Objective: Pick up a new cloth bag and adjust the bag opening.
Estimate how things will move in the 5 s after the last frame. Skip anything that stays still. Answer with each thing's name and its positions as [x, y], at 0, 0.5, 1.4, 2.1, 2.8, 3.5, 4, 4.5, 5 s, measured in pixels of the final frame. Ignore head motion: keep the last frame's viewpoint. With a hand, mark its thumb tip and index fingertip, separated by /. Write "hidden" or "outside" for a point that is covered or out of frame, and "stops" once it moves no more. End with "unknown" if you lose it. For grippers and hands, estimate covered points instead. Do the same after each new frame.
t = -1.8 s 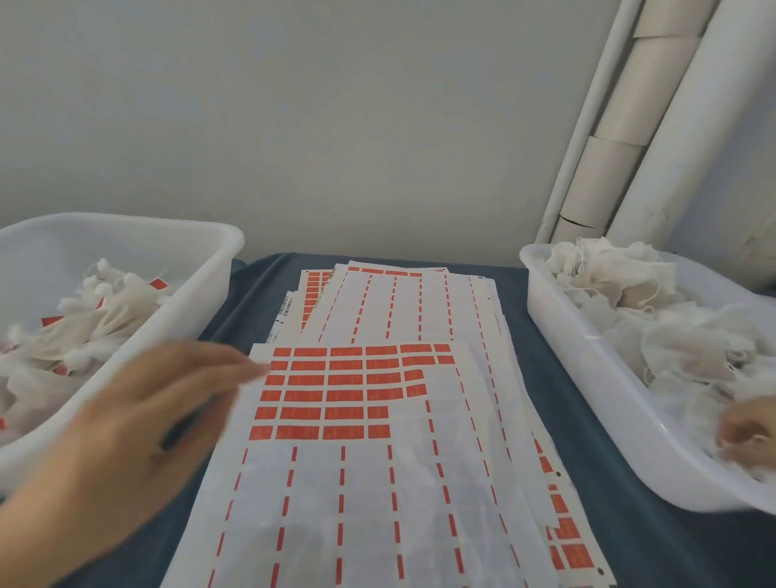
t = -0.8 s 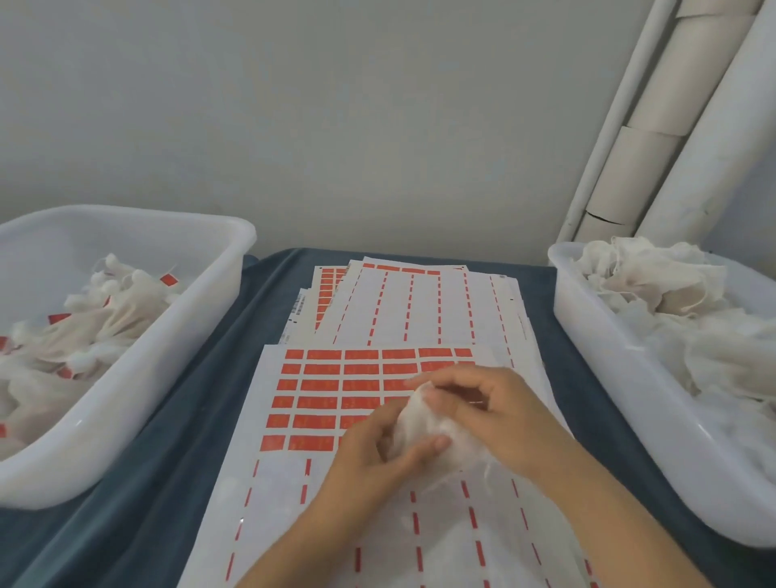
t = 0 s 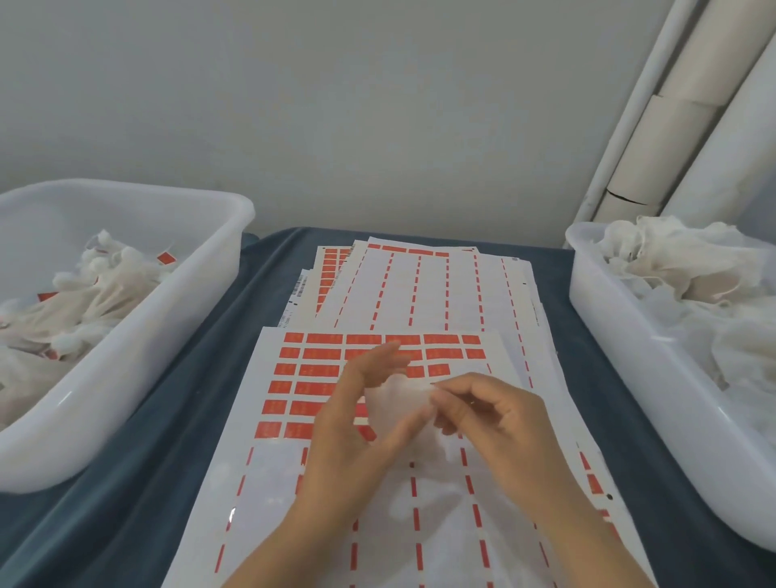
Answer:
white drawstring cloth bag: [398, 410] [393, 426] [355, 376] [440, 458] [433, 454] [436, 429] [448, 434] [450, 449] [464, 481]
left hand: [439, 406]/[416, 354] [426, 391]/[427, 388] [355, 365]/[374, 381] [445, 430]/[448, 451] [439, 423]/[436, 459] [420, 415]/[434, 440] [419, 413]/[421, 416] [414, 400]/[409, 400] [413, 402]/[409, 395]
right hand: [434, 399]/[425, 393] [484, 364]/[477, 372] [436, 402]/[425, 407] [420, 400]/[420, 376] [417, 415]/[397, 403] [419, 422]/[401, 395] [413, 426]/[414, 422] [423, 408]/[410, 400] [414, 408]/[413, 440]

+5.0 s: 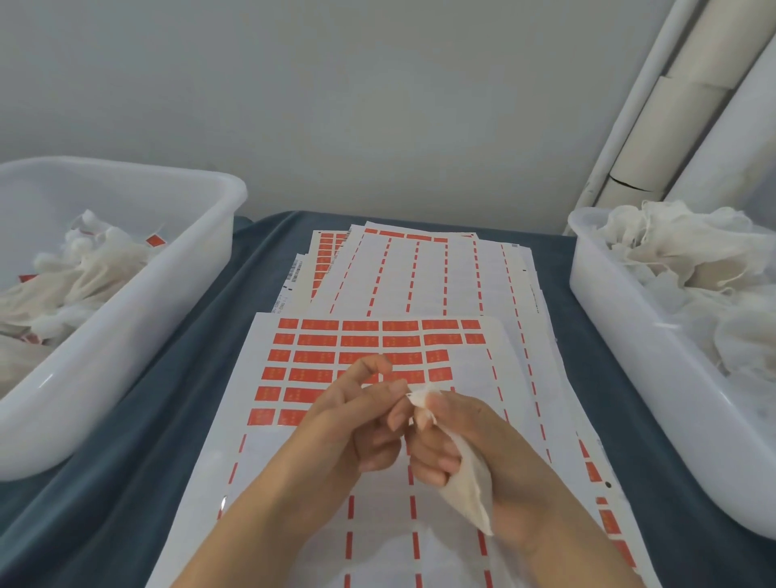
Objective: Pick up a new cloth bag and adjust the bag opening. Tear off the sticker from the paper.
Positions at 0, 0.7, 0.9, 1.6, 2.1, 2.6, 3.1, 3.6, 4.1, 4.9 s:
white drawstring cloth bag: [463, 470] [439, 437] [439, 438] [413, 442] [377, 438] [324, 391] [322, 391] [321, 388] [311, 390] hidden
sheet of red stickers: [373, 449] [373, 449] [373, 449] [373, 449] [373, 449] [369, 436] [365, 435] [364, 431] [366, 432] [365, 442]
red sticker: [440, 375] [440, 375] [440, 375] [440, 375] [440, 375] [440, 375] [440, 375] [433, 362] [407, 361] [467, 351]
left hand: [412, 389]/[407, 382] [415, 400]/[420, 403] [410, 390]/[419, 405] [313, 331]/[319, 350] [331, 334]/[357, 327] [441, 363]/[438, 337] [441, 367]/[439, 336] [445, 373]/[441, 342] [431, 358]/[429, 354] [467, 384]/[458, 367]
right hand: [412, 396]/[412, 429] [424, 384]/[403, 381] [424, 383]/[401, 378] [400, 393]/[398, 384] [437, 368]/[436, 357] [479, 360]/[492, 337] [446, 368]/[456, 336] [450, 369]/[459, 325] [452, 369]/[467, 325] [471, 352]/[455, 345]

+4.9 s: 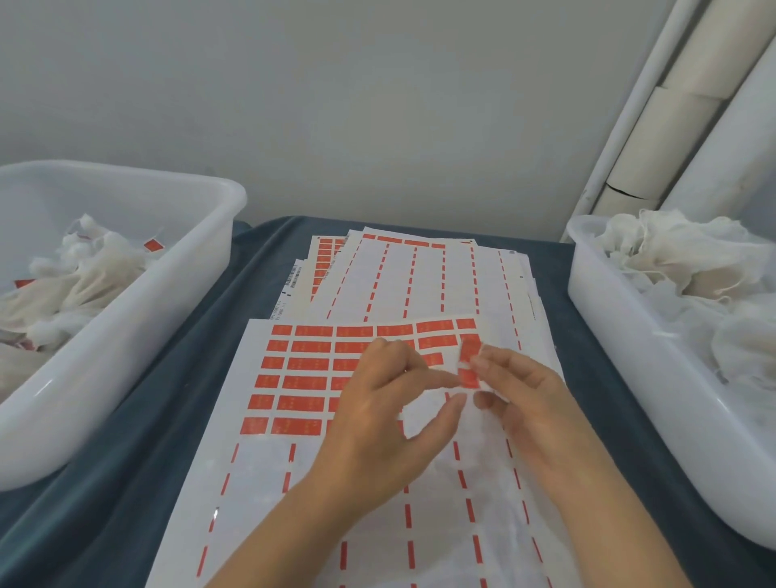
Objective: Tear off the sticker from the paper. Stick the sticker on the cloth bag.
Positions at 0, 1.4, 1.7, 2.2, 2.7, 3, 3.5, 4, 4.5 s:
white drawstring cloth bag: hidden hidden [368, 458] [367, 451] [387, 386] [387, 386] [385, 437] stops
red sticker: [469, 361] [504, 294] [504, 292] [511, 303] [451, 370] [450, 373] [452, 375] [436, 363] [447, 378]
left hand: [468, 392]/[458, 375] [461, 378]/[470, 398] [442, 360]/[450, 367] [428, 352]/[429, 364] [438, 367]/[440, 373] [438, 366]/[439, 374] [438, 357]/[443, 367] [433, 351]/[434, 351] [446, 365]/[448, 377]
right hand: [472, 360]/[455, 352] [474, 362]/[500, 308] [465, 363]/[498, 308] [511, 340]/[513, 305] [462, 373]/[451, 356] [459, 376]/[449, 359] [455, 376]/[449, 359] [460, 365]/[455, 329] [466, 370]/[455, 368]

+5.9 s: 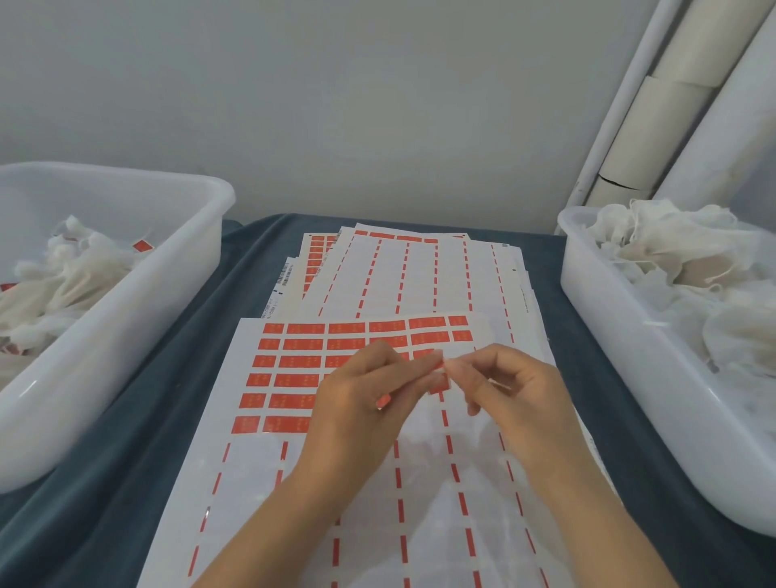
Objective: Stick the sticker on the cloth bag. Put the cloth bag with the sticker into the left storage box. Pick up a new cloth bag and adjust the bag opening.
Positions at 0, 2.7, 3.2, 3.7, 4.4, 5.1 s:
white drawstring cloth bag: hidden hidden hidden [706, 321] [398, 390] [399, 385]
red sticker: [438, 376] hidden [19, 288] hidden hidden hidden

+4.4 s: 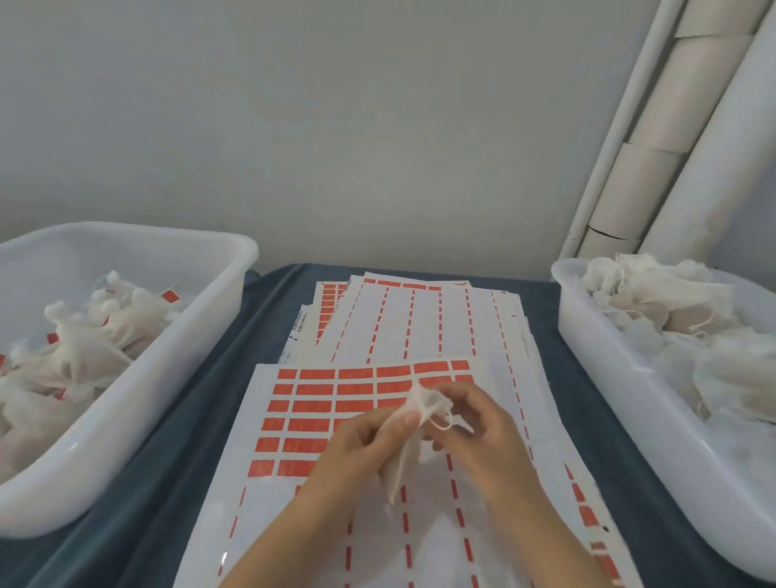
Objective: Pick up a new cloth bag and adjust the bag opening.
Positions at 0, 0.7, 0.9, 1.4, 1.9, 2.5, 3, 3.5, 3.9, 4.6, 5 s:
white drawstring cloth bag: [410, 434] [411, 429] [407, 438] [396, 453] [415, 466] [414, 429] [438, 486] [441, 490] [428, 475] [449, 477] [449, 494]
left hand: [419, 408]/[440, 416] [408, 411]/[410, 395] [450, 436]/[437, 384] [419, 415]/[417, 411] [413, 405]/[459, 449] [413, 423]/[405, 467] [449, 468]/[467, 495] [449, 470]/[462, 489] [421, 459]/[429, 476] [417, 430]/[406, 419] [420, 432]/[413, 407]
right hand: [416, 415]/[423, 387] [454, 409]/[447, 402] [438, 422]/[431, 413] [474, 401]/[472, 401] [453, 423]/[444, 443] [451, 414]/[441, 406] [429, 429]/[430, 404] [422, 438]/[416, 435] [420, 445]/[397, 431] [427, 439]/[414, 445] [439, 434]/[411, 433]

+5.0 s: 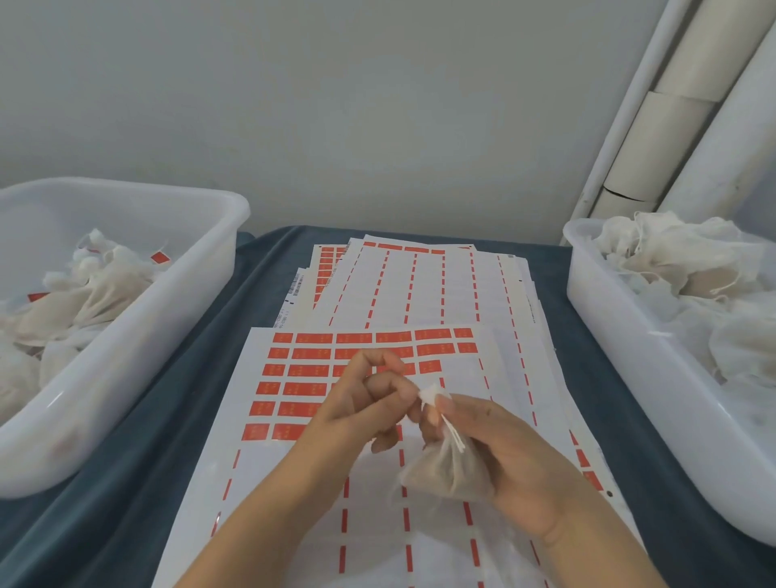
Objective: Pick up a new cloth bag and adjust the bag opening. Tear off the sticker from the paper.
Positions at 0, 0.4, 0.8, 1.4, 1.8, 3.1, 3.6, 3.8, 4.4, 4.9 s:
white drawstring cloth bag: [449, 458] [450, 434] [445, 422] [373, 423] [368, 458] [385, 370] [375, 366] hidden hidden hidden
sheet of red stickers: [364, 455] [364, 455] [364, 455] [364, 455] [370, 443] [364, 427] [364, 423] [364, 414] [357, 412] [357, 412]
red sticker: [430, 366] [430, 366] [430, 366] [430, 366] [430, 366] [427, 353] [427, 349] [407, 348] [430, 374] [427, 384]
left hand: [419, 395]/[412, 370] [429, 389]/[410, 341] [420, 391]/[431, 412] [341, 336]/[368, 332] [430, 358]/[435, 330] [437, 364]/[440, 339] [428, 357]/[437, 343] [425, 354]/[429, 344] [433, 398]/[434, 385] [441, 408]/[434, 406]
right hand: [439, 397]/[410, 397] [445, 379]/[417, 393] [432, 386]/[417, 380] [453, 366]/[441, 348] [480, 350]/[494, 334] [457, 380]/[456, 347] [446, 373]/[454, 338] [448, 372]/[456, 335] [440, 366]/[424, 406] [432, 376]/[422, 374]

